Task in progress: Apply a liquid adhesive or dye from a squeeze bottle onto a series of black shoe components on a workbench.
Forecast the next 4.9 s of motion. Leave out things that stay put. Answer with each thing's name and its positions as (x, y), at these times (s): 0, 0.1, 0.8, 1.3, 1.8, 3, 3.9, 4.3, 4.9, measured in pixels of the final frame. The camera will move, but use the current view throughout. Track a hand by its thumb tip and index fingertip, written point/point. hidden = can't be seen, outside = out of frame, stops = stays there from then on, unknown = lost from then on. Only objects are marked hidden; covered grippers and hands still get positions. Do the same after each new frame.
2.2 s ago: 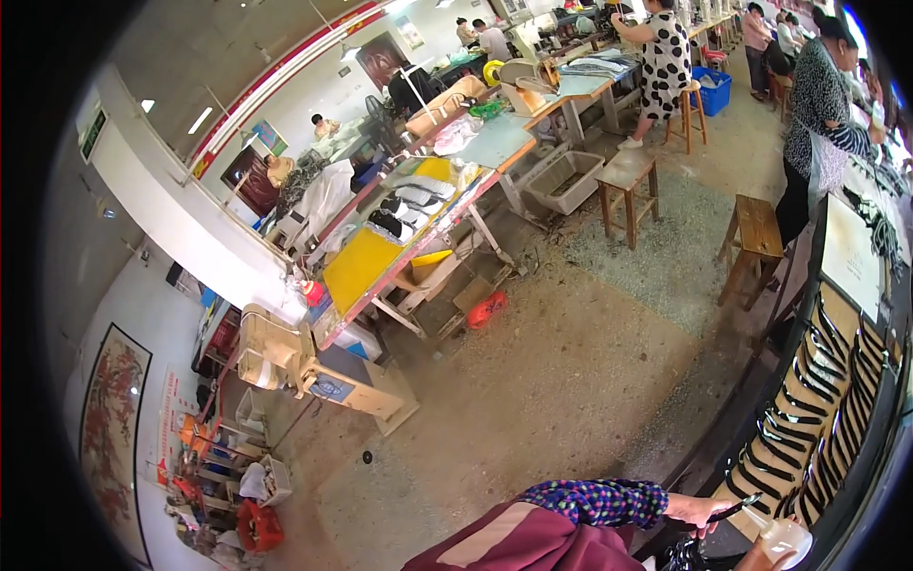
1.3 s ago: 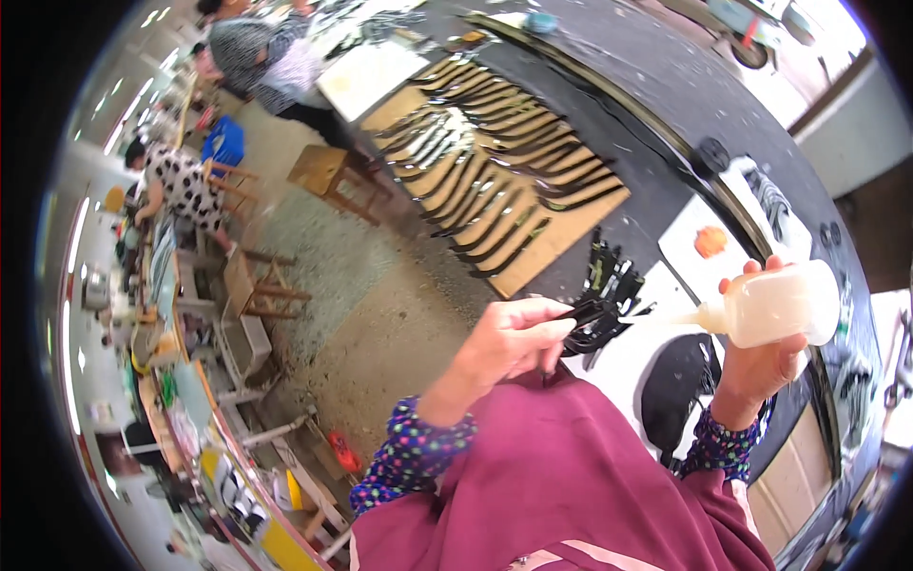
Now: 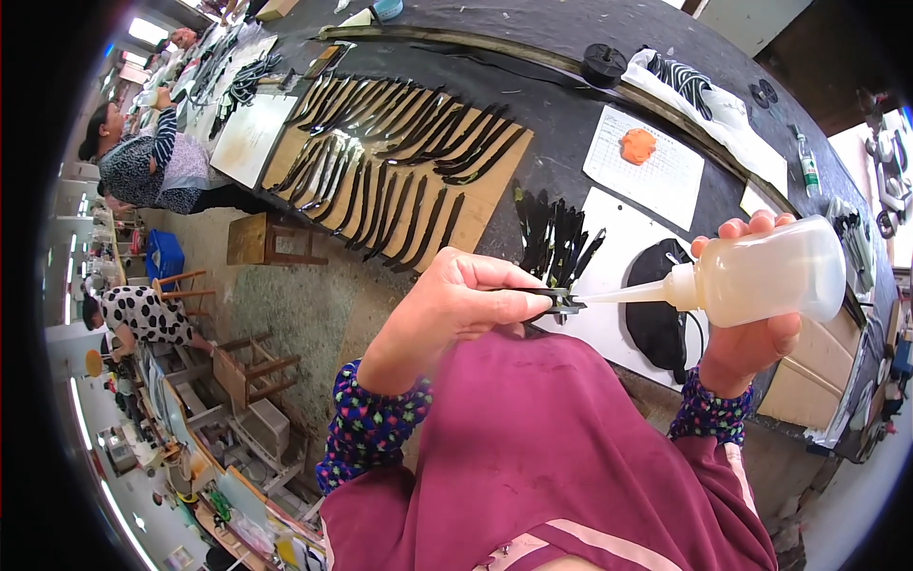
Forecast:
translucent squeeze bottle: (760, 276) (766, 285) (769, 296) (766, 298) (763, 304) (768, 309) (756, 305) (740, 287) (753, 312)
glossy black curved strip: (549, 298) (549, 300) (551, 312) (554, 326) (550, 327) (546, 311) (551, 338) (486, 281) (470, 220)
right hand: (792, 326)/(775, 214) (791, 349)/(782, 225) (797, 371)/(792, 236) (796, 353)/(779, 228) (790, 358)/(776, 236) (791, 379)/(790, 255) (788, 373)/(777, 242) (772, 325)/(754, 242) (781, 334)/(769, 282)

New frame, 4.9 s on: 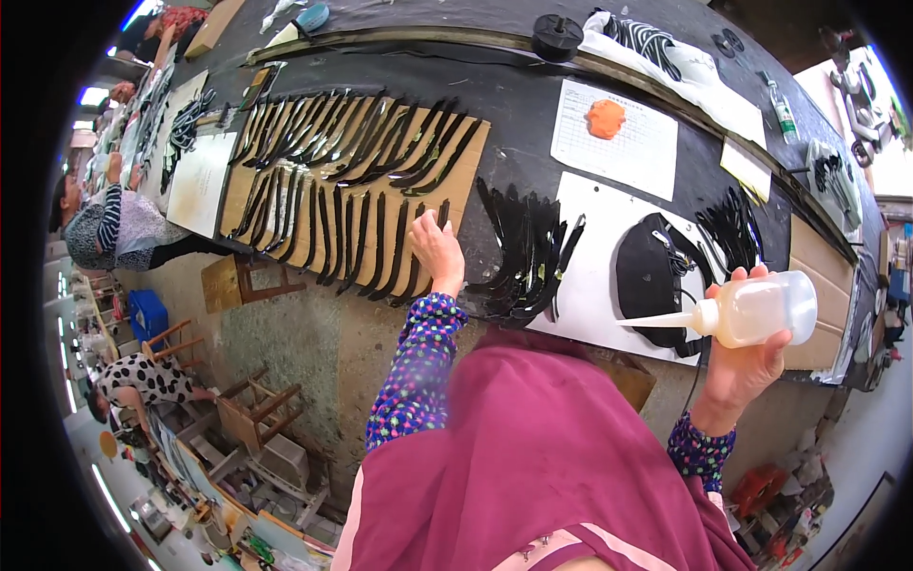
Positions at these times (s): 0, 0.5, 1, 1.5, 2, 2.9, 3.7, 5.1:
translucent squeeze bottle: (758, 310) (765, 307) (764, 300) (763, 293) (762, 286) (748, 291) (531, 270) (773, 342)
glossy black curved strip: (438, 236) (439, 257) stops
glossy black curved strip: hidden hidden hidden hidden (538, 295) (496, 315) (367, 360) (577, 380)
left hand: (450, 221)/(438, 217) (547, 238)/(528, 232) (542, 240)/(525, 215) (560, 246)/(562, 248) (547, 300)/(545, 299) (489, 325)/(490, 336) (370, 366)/(379, 361) (561, 384)/(572, 372)

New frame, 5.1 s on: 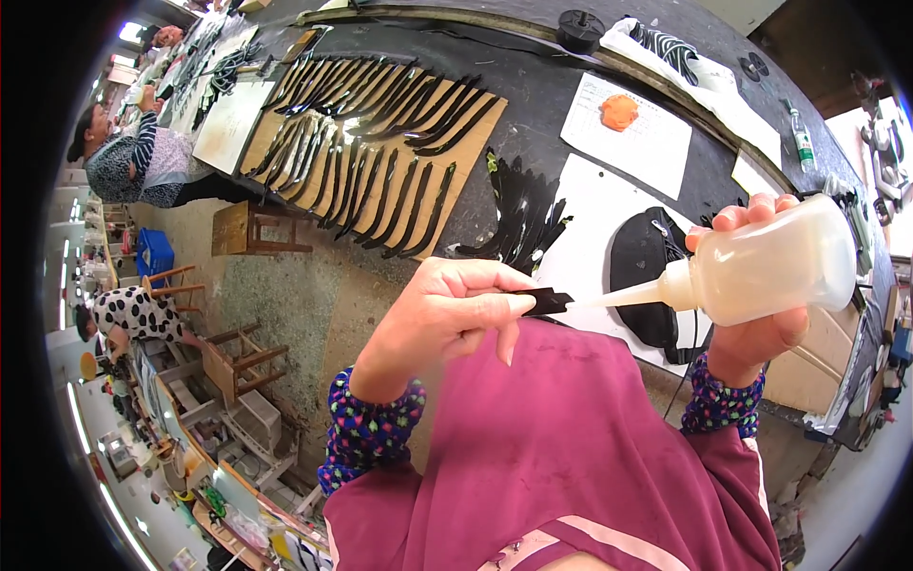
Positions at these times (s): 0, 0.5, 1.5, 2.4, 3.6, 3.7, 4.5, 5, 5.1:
translucent squeeze bottle: (763, 264) (761, 263) (764, 261) (754, 256) (758, 265) (758, 265) (740, 255) (734, 226) (735, 221)
glossy black curved strip: (539, 301) (535, 301) (541, 294) (551, 306) (547, 300) (547, 300) (417, 269) (451, 205) (451, 203)
left hand: (519, 297)/(536, 294) (516, 296)/(536, 291) (523, 292)/(540, 291) (525, 303)/(544, 301) (522, 295)/(536, 294) (522, 294)/(536, 295) (434, 213)/(438, 223) (462, 195)/(449, 193) (474, 195)/(459, 190)
right hand: (793, 336)/(779, 200) (793, 337)/(777, 202) (800, 341)/(782, 200) (792, 307)/(758, 186) (796, 314)/(764, 197) (795, 314)/(763, 198) (771, 283)/(743, 212) (762, 235)/(737, 196) (762, 229)/(736, 193)

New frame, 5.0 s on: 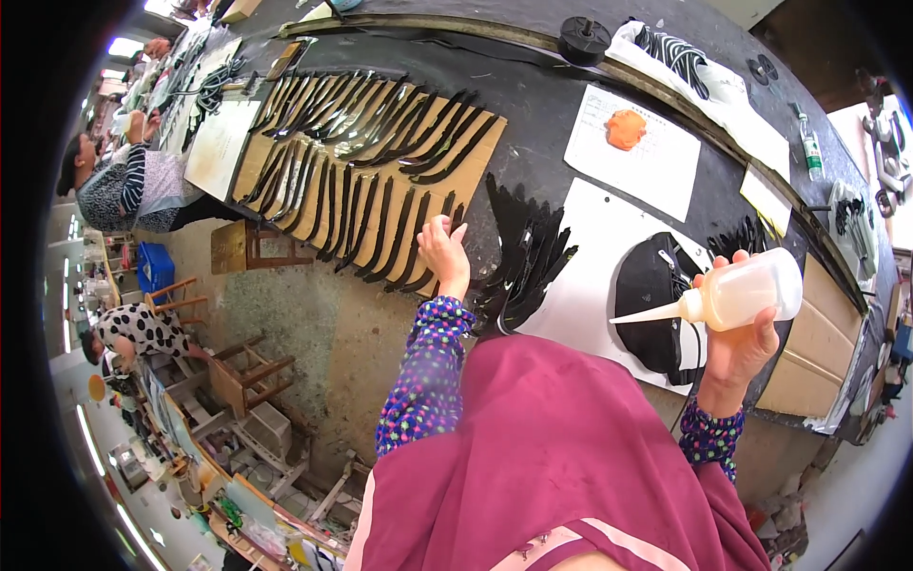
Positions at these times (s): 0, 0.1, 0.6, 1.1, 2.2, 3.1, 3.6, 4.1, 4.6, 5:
translucent squeeze bottle: (743, 291) (745, 285) (742, 286) (749, 308) (796, 387) (794, 389) (795, 386) stops
glossy black curved strip: hidden hidden hidden (536, 292) (617, 382) (610, 382) (615, 393) (609, 388) (604, 382) (598, 378)
left hand: (462, 224)/(448, 222) (474, 224)/(459, 219) (501, 230)/(492, 228) (531, 286)/(533, 294) (599, 386)/(605, 370) (589, 385)/(600, 369) (596, 398)/(604, 384) unknown
right hand: (770, 311)/(749, 252) (771, 304)/(748, 247) (772, 306)/(749, 249) (776, 329)/(755, 267) (800, 449)/(823, 342) (795, 456)/(822, 347) (799, 457)/(822, 337) (799, 453)/(820, 334) unknown

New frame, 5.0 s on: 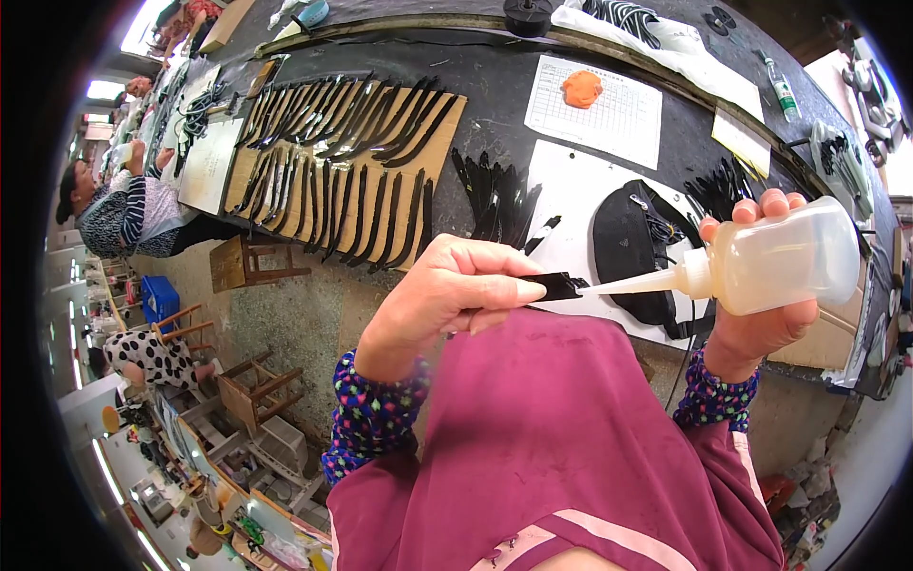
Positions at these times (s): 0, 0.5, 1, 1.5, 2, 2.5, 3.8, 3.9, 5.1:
translucent squeeze bottle: (778, 258) (775, 259) (769, 247) (744, 219) (739, 178) (731, 160) (741, 227) (741, 227) (690, 212)
glossy black curved strip: (549, 285) (547, 280) (543, 286) (432, 206) (462, 116) (473, 108) (463, 124) stops
pile of black strips: (496, 204) (496, 204) (496, 204) (496, 204) (496, 204) (496, 204) (545, 235) (546, 235) (544, 227)
left hand: (525, 290)/(543, 280) (519, 287)/(537, 274) (516, 291)/(534, 280) (439, 179)/(450, 182) (470, 112)/(466, 110) (469, 114)/(460, 105) (535, 247)/(520, 225) (529, 243)/(518, 228) (527, 253)/(527, 256)
right hand: (808, 332)/(790, 199) (806, 340)/(790, 203) (808, 307)/(782, 185) (778, 247)/(749, 177) (769, 184)/(746, 156) (760, 161)/(734, 142) (776, 241)/(750, 194) (775, 240)/(749, 193) (717, 220)/(686, 183)

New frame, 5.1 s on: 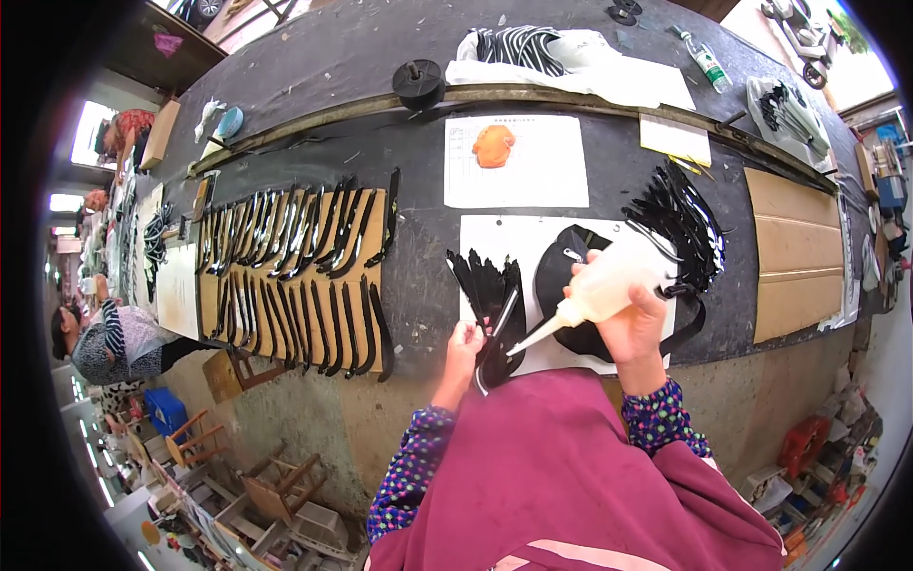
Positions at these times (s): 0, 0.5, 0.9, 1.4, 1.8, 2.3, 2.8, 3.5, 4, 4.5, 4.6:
translucent squeeze bottle: (613, 280) (509, 299) (509, 296) (625, 340) (600, 404) (593, 409) (596, 394) (603, 386) (611, 382) (617, 384) (616, 374)
glossy black curved strip: (481, 328) (448, 343) (353, 400) (443, 417) (446, 431) (445, 432) (445, 432) (446, 430) (447, 427) stops
left hand: (481, 328)/(482, 331) (434, 343)/(439, 347) (340, 402)/(348, 395) (432, 428)/(445, 415) (439, 441)/(449, 426) (435, 442)/(447, 427) (436, 442)/(448, 427) (438, 439)/(449, 425) (438, 434)/(447, 424) stops
right hand: (641, 286)/(607, 243) (524, 295)/(496, 281) (526, 289)/(500, 275) (675, 397)/(620, 244) (649, 483)/(614, 318) (644, 490)/(609, 331) (638, 473)/(608, 307) (659, 470)/(618, 302) (660, 460)/(623, 300) (667, 465)/(628, 307) (667, 452)/(631, 286)

